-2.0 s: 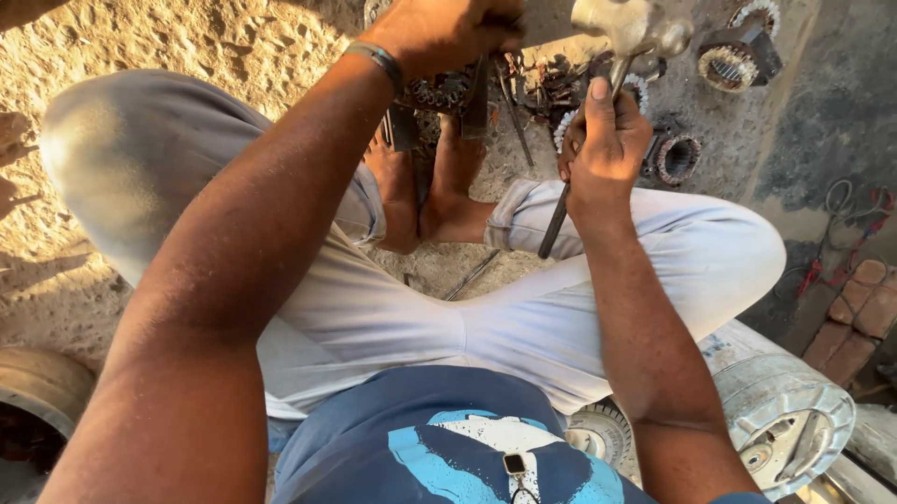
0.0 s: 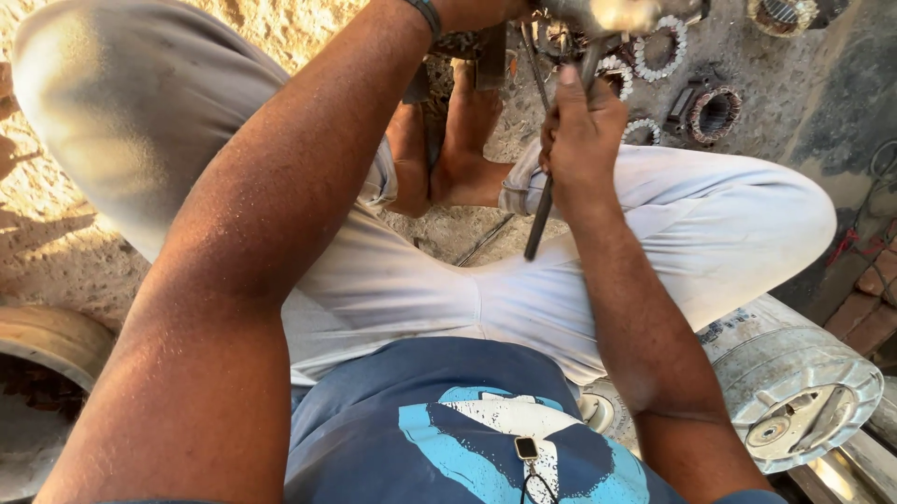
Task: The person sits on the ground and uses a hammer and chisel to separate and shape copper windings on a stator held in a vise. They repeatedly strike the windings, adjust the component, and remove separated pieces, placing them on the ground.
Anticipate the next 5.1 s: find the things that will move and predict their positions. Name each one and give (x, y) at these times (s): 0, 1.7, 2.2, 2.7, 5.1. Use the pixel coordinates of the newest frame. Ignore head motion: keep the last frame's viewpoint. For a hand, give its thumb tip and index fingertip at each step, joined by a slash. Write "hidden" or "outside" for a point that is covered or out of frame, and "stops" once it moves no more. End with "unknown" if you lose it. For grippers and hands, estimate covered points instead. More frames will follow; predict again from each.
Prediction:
ball-peen hammer: (589, 67) (617, 53) (656, 55) (627, 44) (578, 54)
right hand: (594, 66)/(576, 105) (605, 51)/(586, 98) (645, 52)/(621, 93) (608, 53)/(584, 87) (564, 66)/(556, 101)

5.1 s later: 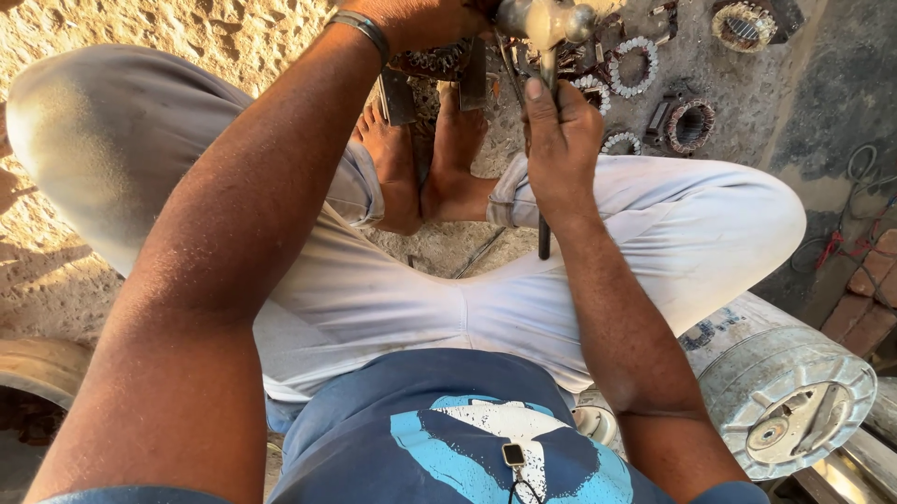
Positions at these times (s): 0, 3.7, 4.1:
ball-peen hammer: (548, 74) (600, 54) (595, 57)
right hand: (536, 86)/(531, 118) (585, 65)/(572, 110) (586, 64)/(572, 106)

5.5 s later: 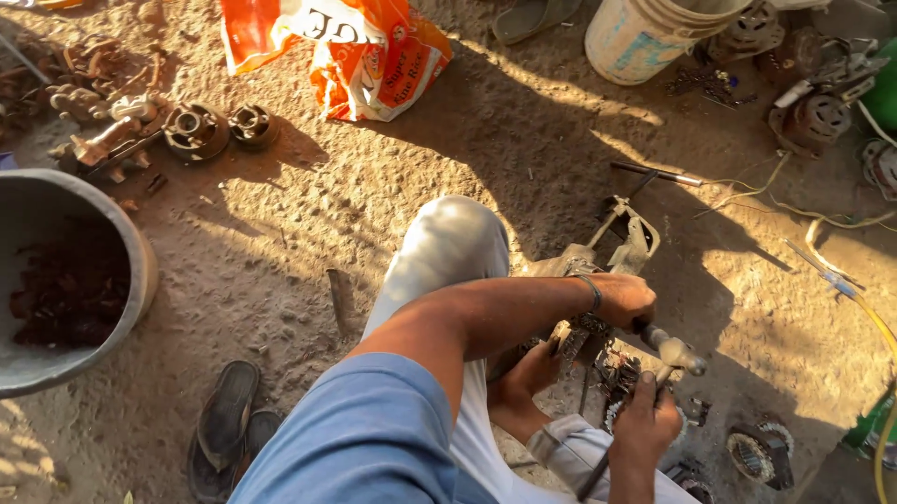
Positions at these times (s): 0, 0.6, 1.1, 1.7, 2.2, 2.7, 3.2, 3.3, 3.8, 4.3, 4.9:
ball-peen hammer: (659, 382) (676, 385) (662, 393) (656, 388) (656, 389) (687, 405) (681, 402) (679, 403) (662, 400) (697, 403) (706, 418)
dark metal chisel: (638, 325) (664, 313) (646, 322) (626, 331) (629, 333) (633, 329) (623, 336) (622, 338) (614, 333) (641, 320) (637, 315)
left hand: (636, 330)/(638, 331) (661, 324)/(662, 324) (626, 314)/(635, 315) (631, 336)/(630, 330) (632, 337)/(634, 333) (636, 337)/(634, 331) (624, 340)/(628, 337) (619, 340)/(624, 337) (609, 337)/(619, 334) (637, 321)/(642, 324) (599, 336)/(604, 324)
right hand: (656, 378)/(641, 393) (663, 381)/(644, 394) (657, 380)/(650, 383) (648, 386)/(629, 401) (645, 387)/(628, 402) (679, 403)/(657, 417) (671, 405)/(646, 419) (666, 406)/(643, 420) (643, 402)/(622, 413) (693, 400)/(671, 408) outside

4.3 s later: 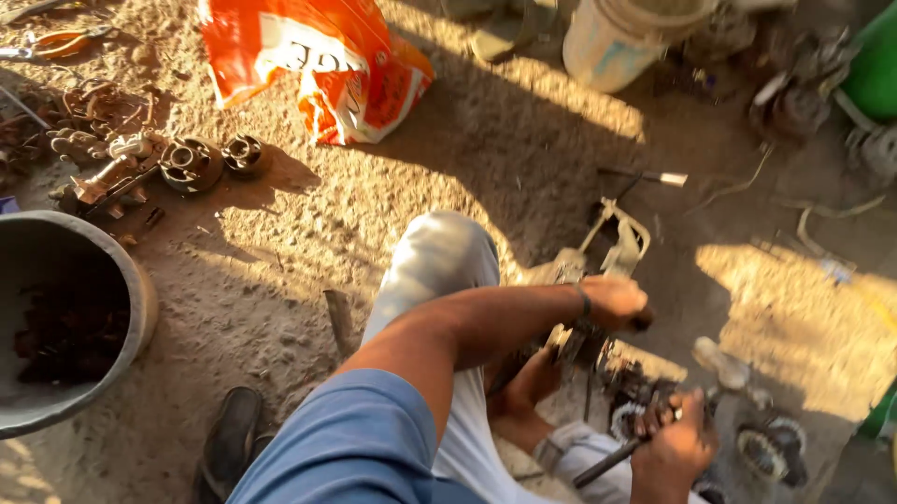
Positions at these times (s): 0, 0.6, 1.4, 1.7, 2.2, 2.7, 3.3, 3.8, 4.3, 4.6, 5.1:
ball-peen hammer: (701, 402) (711, 416) (727, 438) (722, 437) (709, 427) (694, 419) (656, 392) (628, 379) (663, 397) (661, 393) (630, 373)
dark metal chisel: (638, 321) (633, 315) (626, 308) (614, 315) (616, 311) (610, 322) (602, 324) (599, 324) (619, 313) (600, 314) (591, 317)
left hand: (633, 322)/(639, 325) (597, 339)/(602, 327) (630, 315)/(618, 306) (617, 322)/(619, 313) (619, 323)/(620, 314) (613, 332)/(612, 320) (606, 333)/(606, 324) (599, 328)/(601, 323) (630, 325)/(631, 317) (601, 323)/(605, 317) (594, 329)/(601, 321)
right hand: (697, 399)/(675, 408) outside (722, 433)/(687, 443) (710, 423)/(684, 440) (695, 417)/(672, 436) (678, 408)/(662, 426) (645, 390)/(619, 403) (624, 377)/(604, 393) (653, 391)/(633, 406) (649, 393)/(628, 409) (621, 374)/(604, 389)

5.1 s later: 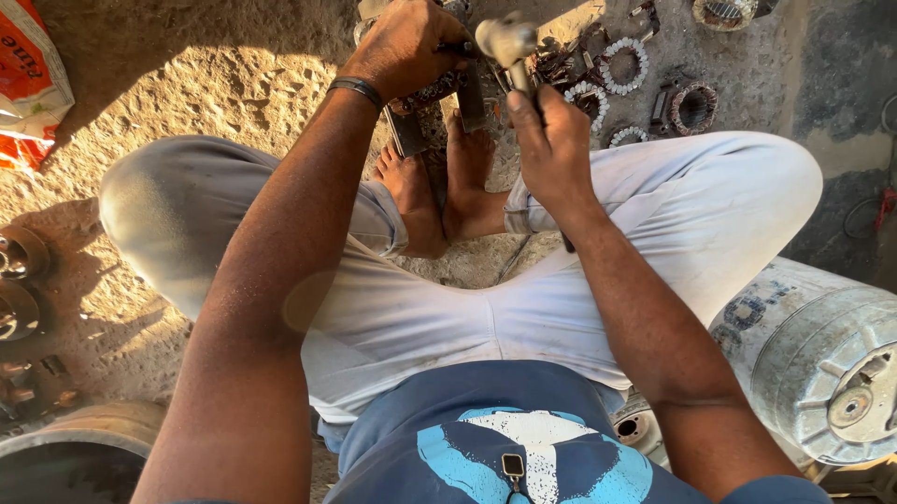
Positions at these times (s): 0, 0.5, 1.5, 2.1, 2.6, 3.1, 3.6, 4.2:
ball-peen hammer: (521, 84) (521, 83) (543, 86) (537, 89) (577, 72) (569, 78) (498, 76) (496, 74)
stator with copper windings: (428, 83) (428, 83) (428, 83) (428, 83) (428, 83) (428, 83) (471, 60) (468, 65)
left hand: (465, 60)/(466, 42) (465, 58)/(465, 42) (482, 62)/(477, 50) (471, 64)/(467, 47) (473, 58)/(473, 48) (481, 43)/(474, 37) (474, 46)/(471, 32) (452, 51)/(445, 52)
right hand: (511, 96)/(512, 124) (513, 89)/(516, 120) (530, 99)/(530, 133) (522, 96)/(520, 128) (567, 76)/(556, 115) (548, 82)/(551, 117) (462, 76)/(473, 92) (461, 77)/(471, 93)

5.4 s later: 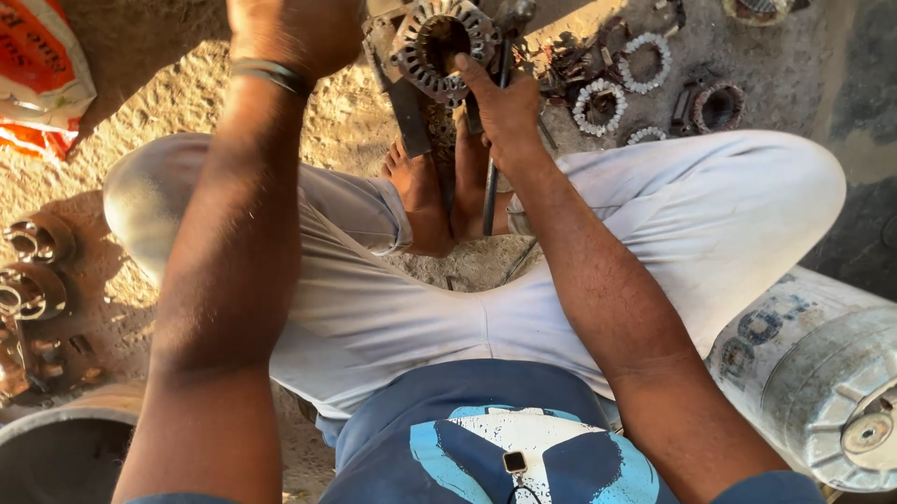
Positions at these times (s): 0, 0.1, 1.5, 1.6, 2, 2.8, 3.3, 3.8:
ball-peen hammer: (505, 67) (505, 66) (550, 26) (583, 2) outside outside (563, 27) (616, 25)
stator with copper windings: (446, 48) (445, 49) (460, 4) (459, 4) outside outside outside (483, 4)
right hand: (461, 62)/(482, 90) (460, 61)/(483, 89) (529, 46)/(531, 63) (549, 60)/(541, 71) (573, 83)/(556, 112) (721, 38)/(671, 82) (540, 89)/(535, 122) (580, 82)/(566, 124)

